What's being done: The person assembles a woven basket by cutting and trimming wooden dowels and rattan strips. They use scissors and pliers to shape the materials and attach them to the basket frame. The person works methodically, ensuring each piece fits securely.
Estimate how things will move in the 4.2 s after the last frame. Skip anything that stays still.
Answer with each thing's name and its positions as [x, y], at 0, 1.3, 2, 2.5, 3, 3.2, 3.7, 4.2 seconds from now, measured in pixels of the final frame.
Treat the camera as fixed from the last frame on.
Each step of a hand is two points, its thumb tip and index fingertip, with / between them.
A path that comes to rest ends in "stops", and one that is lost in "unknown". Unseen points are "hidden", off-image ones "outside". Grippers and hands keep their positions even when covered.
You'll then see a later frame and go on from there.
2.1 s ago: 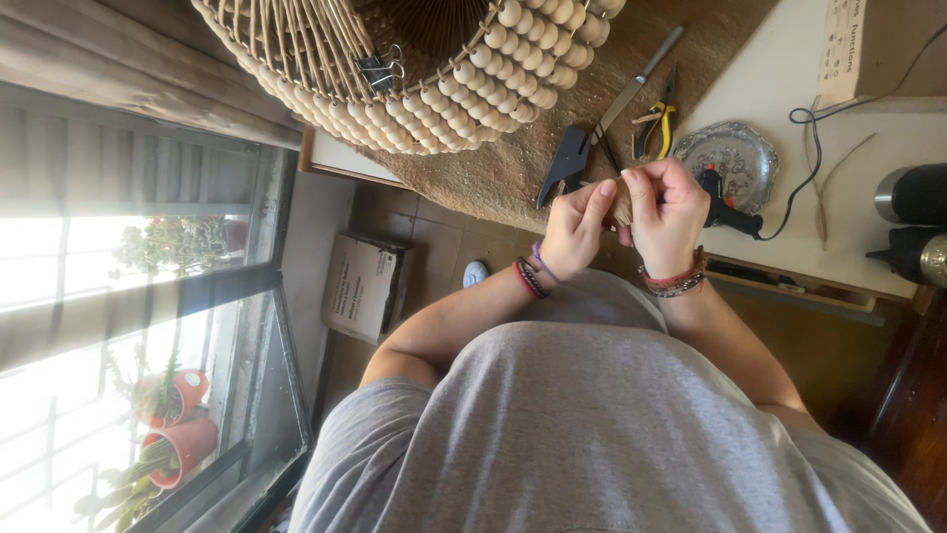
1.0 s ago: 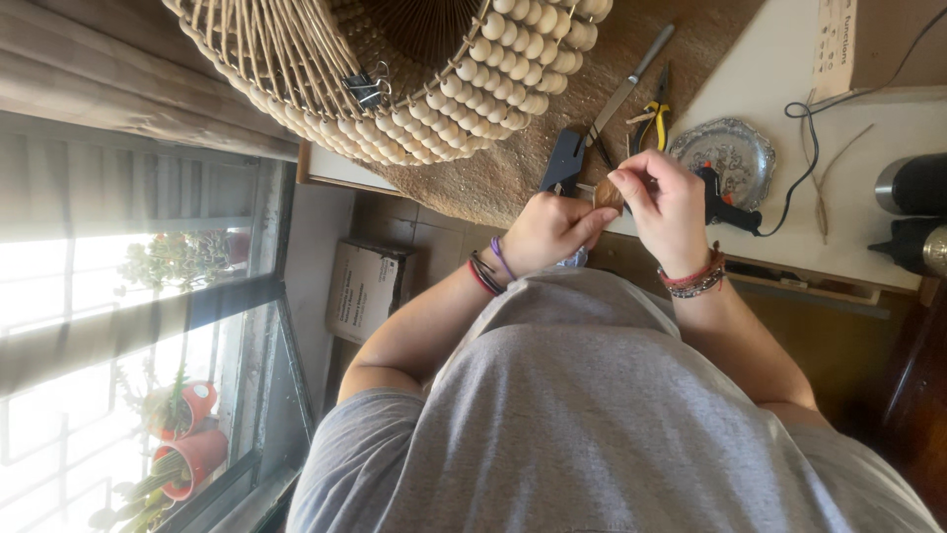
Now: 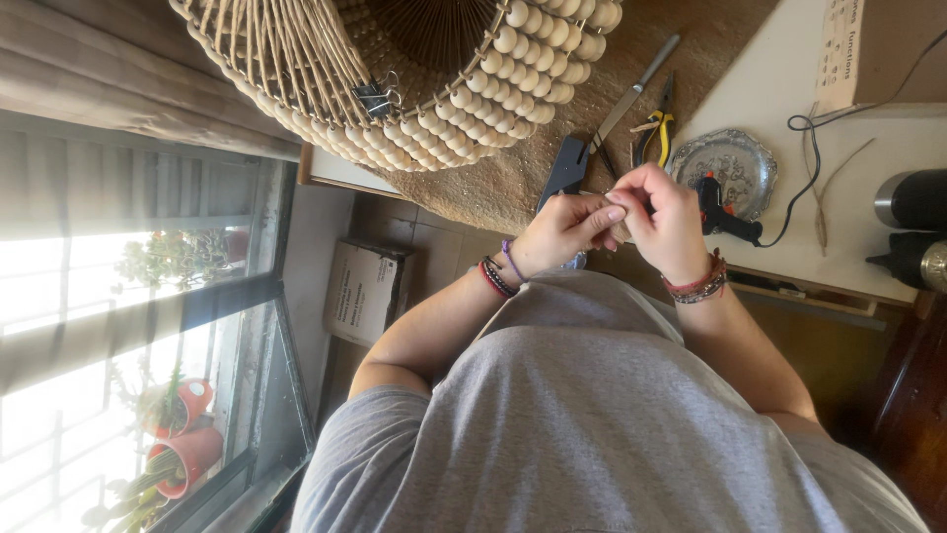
small tan fiber piece: [618, 225] [634, 200] [609, 183] [599, 197] [577, 183] [589, 197] [592, 221] [575, 243]
black-handled scissors: [595, 195] [595, 195] [626, 210] [626, 208] [627, 239] [604, 255] [605, 252] [591, 270]
left hand: [621, 210]/[619, 238] [637, 247]/[629, 254] [596, 170]/[604, 166] [589, 195]/[598, 177] [570, 196]/[570, 169] [581, 210]/[580, 183] [591, 226]/[590, 203] [576, 244]/[575, 222]
right hand: [614, 186]/[615, 194] [631, 173]/[635, 174] [644, 214]/[640, 204] [649, 212]/[647, 205] [599, 256]/[612, 235] [577, 294]/[581, 257] [573, 284]/[589, 262] [559, 297]/[574, 282]

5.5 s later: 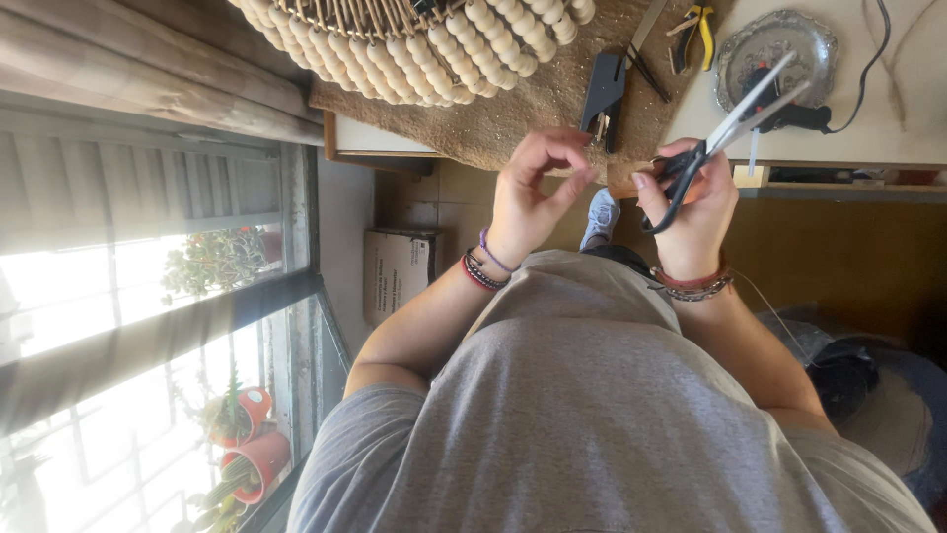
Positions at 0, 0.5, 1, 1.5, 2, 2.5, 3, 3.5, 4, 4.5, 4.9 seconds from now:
small tan fiber piece: [626, 178] [633, 144] [635, 148] [637, 153] [628, 157] [630, 193] [617, 186] [613, 187] [613, 188] [608, 186] [617, 166]
black-handled scissors: [698, 155] [675, 170] [643, 195] [641, 198] [648, 196] [674, 217] [660, 206] [649, 201] [649, 201] [645, 192] [674, 143]
left hand: [595, 172]/[588, 162] [613, 160]/[621, 132] [615, 162]/[624, 134] [616, 167]/[628, 138] [610, 169]/[618, 134] [616, 192]/[602, 98] [606, 184]/[590, 93] [601, 185]/[587, 95] [601, 185]/[585, 97] [596, 183]/[590, 114] [621, 180]/[614, 157]
right hand: [640, 169]/[667, 153] [633, 196]/[645, 171] [606, 229]/[618, 205] [606, 229]/[618, 213] [611, 226]/[621, 215] [675, 274]/[670, 241] [658, 262]/[656, 226] [649, 254]/[649, 222] [646, 250]/[650, 222] [644, 247]/[644, 223] [629, 177]/[641, 150]

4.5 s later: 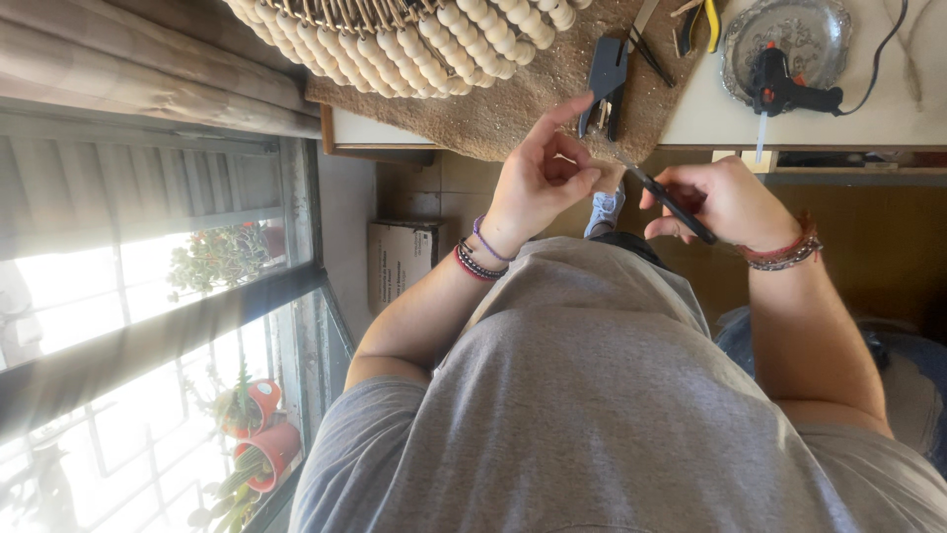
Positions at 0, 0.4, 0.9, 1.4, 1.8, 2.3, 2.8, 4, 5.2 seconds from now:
small tan fiber piece: [608, 176] [618, 155] [609, 147] [622, 138] [619, 132] [610, 129] [605, 128] [642, 90] hidden
black-handled scissors: [647, 181] [683, 132] [671, 136] [625, 176] [625, 172] [618, 159] [611, 145] outside [797, 379]
left hand: [596, 173]/[588, 102] [621, 169]/[615, 146] [609, 148]/[604, 146] [614, 145]/[609, 146] [618, 135]/[612, 138] [614, 132]/[608, 136] [611, 130]/[605, 132] [629, 106]/[628, 101] [759, 255]/[776, 258]
right hand: [645, 237]/[645, 213] [630, 166]/[643, 137] [632, 183]/[638, 158] [595, 222]/[609, 198] [595, 219]/[607, 200] [590, 211]/[602, 201] [592, 209]/[602, 202] [689, 138]/[706, 116] [773, 319]/[784, 308]

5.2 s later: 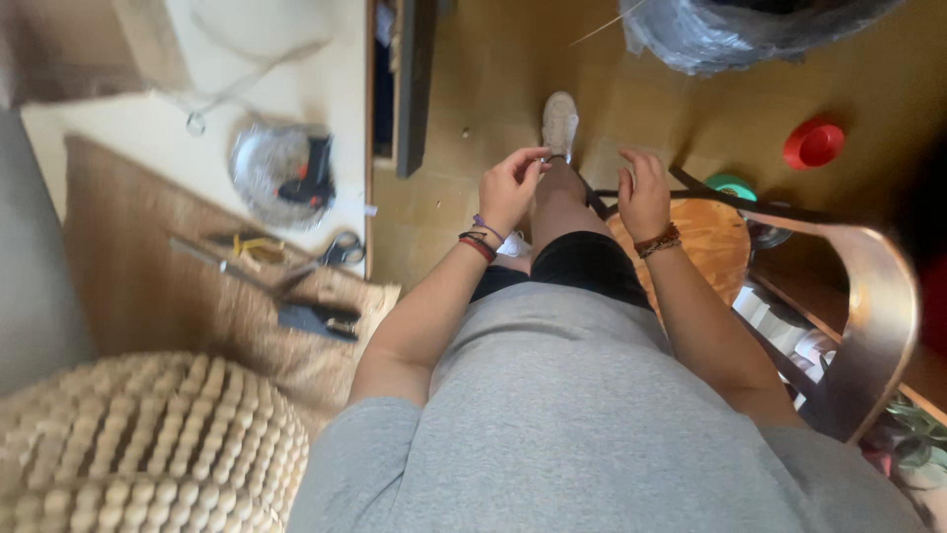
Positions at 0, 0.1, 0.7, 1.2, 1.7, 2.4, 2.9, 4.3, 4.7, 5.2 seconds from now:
long thin tan cord: [604, 27] [604, 27] [537, 135] [622, 118] [599, 243] [532, 274] [525, 269] [512, 263] [519, 304] [513, 275]
left hand: [535, 163]/[548, 150] [517, 158]/[526, 145] [534, 180]/[528, 170] [486, 296]/[499, 302] [530, 294]/[542, 297] [458, 297]/[466, 290] [461, 290]/[470, 275] [443, 297]/[452, 271] [505, 332]/[516, 323] [495, 288]/[505, 269]
right hand: [624, 166]/[620, 149] [604, 148]/[599, 132] [560, 202]/[563, 186] [605, 135]/[587, 148] [563, 272]/[551, 284] [629, 313]/[597, 320] [617, 293]/[597, 313] [608, 275]/[587, 287] [542, 299]/[533, 319] [548, 275]/[529, 288]

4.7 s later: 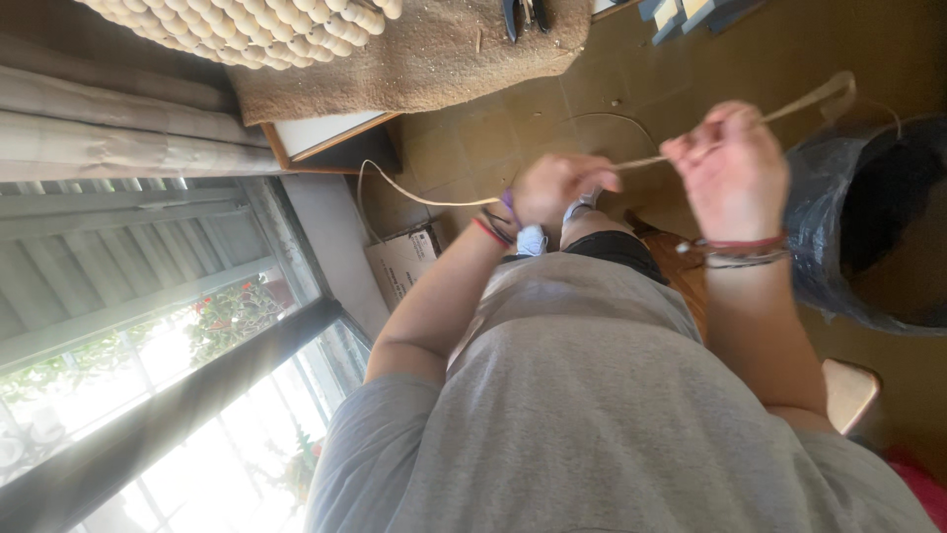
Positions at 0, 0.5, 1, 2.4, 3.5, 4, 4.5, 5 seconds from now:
black-handled scissors: outside outside outside outside [699, 200] [639, 183] [634, 186] [688, 124]
long thin tan cord: [639, 163] [634, 146] [641, 88] [605, 6] [642, 147] [623, 174] [620, 176] [620, 140]
left hand: [610, 180]/[615, 188] [606, 151]/[615, 151] [616, 100]/[613, 125] [573, 16]/[574, 32] [621, 165]/[626, 167] [606, 183]/[615, 178] [610, 193]/[606, 215] [611, 151]/[609, 172]
right hand: [733, 109]/[716, 121] [738, 102]/[703, 113] [705, 40]/[676, 63] outside [683, 252]/[666, 211] [627, 230]/[625, 197] [622, 226]/[625, 222] [649, 153]/[670, 115]

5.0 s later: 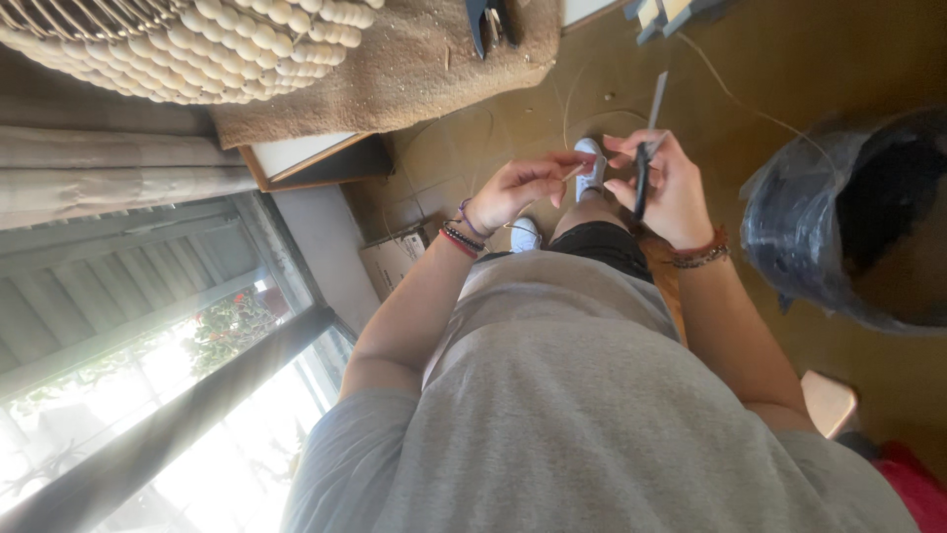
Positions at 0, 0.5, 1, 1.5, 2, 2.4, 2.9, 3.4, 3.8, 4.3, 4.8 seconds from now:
black-handled scissors: [644, 151] [712, 76] outside outside outside outside outside outside outside hidden hidden
yellow and black pliers: outside outside outside outside outside outside outside [518, 25] [435, 100] [414, 114] [417, 109]
long thin tan cord: [570, 173] [623, 14] outside outside outside outside outside [412, 38] [331, 135] [297, 149] [305, 146]
left hand: [561, 185]/[560, 205] [616, 27]/[627, 44] outside outside outside outside outside [419, 49]/[434, 50] [348, 125]/[362, 139] [310, 147]/[319, 159] [315, 151]/[323, 155]
right hand: [604, 182]/[623, 145] [727, 94]/[733, 77] outside outside outside outside outside [560, 15]/[500, 6] [454, 84]/[425, 89] [435, 97]/[405, 94] [443, 104]/[405, 82]

